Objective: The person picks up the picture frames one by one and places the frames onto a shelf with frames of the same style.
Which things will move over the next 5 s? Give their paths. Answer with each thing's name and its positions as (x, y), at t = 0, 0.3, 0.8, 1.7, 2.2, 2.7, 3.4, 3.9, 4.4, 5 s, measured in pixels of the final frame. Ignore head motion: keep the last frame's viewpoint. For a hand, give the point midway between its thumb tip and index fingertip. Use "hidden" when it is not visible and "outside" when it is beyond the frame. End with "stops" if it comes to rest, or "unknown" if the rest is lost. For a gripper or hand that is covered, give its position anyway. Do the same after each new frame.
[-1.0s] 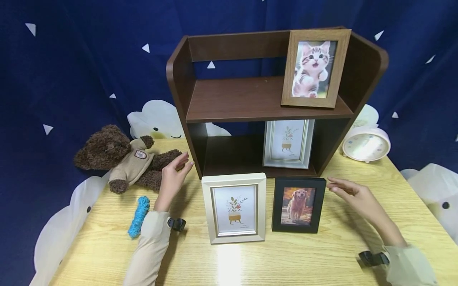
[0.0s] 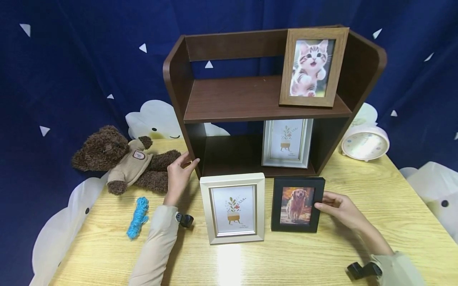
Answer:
black frame with dog photo: (297, 205) (297, 205) (297, 204) (297, 205) (298, 205) (297, 205) (295, 205) (297, 203) (297, 199) (295, 187)

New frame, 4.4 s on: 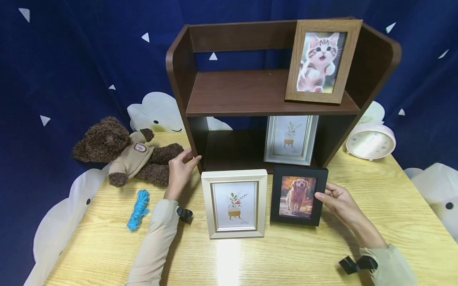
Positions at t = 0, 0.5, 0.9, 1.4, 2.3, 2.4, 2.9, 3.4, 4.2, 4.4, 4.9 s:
black frame with dog photo: (298, 196) (298, 185) (298, 178) (301, 165) (307, 136) (306, 135) (301, 130) (295, 119) (276, 108) (273, 105) (266, 98)
right hand: (315, 188) (316, 179) (316, 171) unknown

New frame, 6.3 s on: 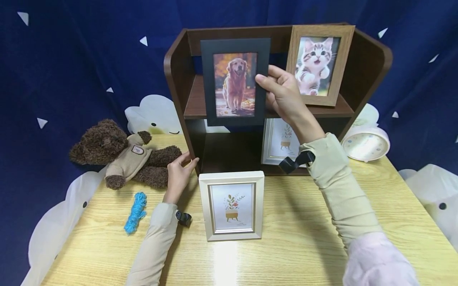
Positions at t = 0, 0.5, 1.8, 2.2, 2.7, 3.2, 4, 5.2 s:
black frame with dog photo: (235, 83) (231, 79) (228, 70) stops
right hand: (257, 73) (254, 71) (247, 56) (247, 54) (247, 55) (247, 56) (258, 61) (279, 96)

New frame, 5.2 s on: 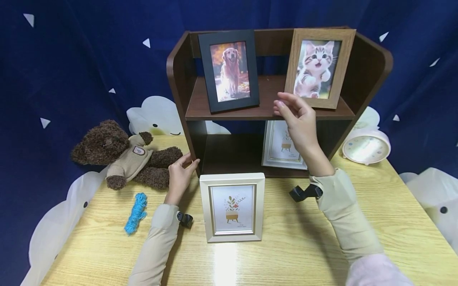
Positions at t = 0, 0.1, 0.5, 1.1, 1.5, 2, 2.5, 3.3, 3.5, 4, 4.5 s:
left hand: (199, 156) (199, 156) (199, 156) (198, 156) (198, 156) (198, 156) (198, 156) (199, 156) (199, 156) (199, 156) (199, 169)
right hand: (280, 99) (283, 102) (292, 113) (307, 129) (317, 138) (324, 148) (333, 155) (331, 157) (330, 157) (331, 153) (331, 153)

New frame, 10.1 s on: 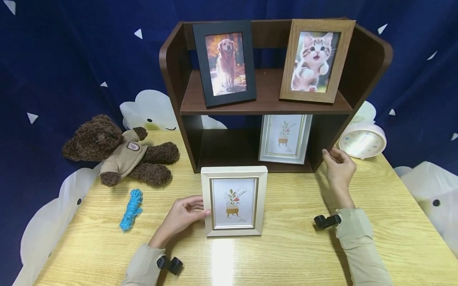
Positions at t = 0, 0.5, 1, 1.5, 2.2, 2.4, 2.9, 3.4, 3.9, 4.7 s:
cream frame with potted flower print: (234, 202) (232, 195) (232, 187) (231, 174) (232, 163) (233, 159) (235, 153) (234, 150) (234, 145) (235, 140)
left hand: (212, 206) (210, 200) (210, 191) (208, 179) (210, 166) (211, 162) (214, 156) (213, 152) (215, 148) (215, 143)

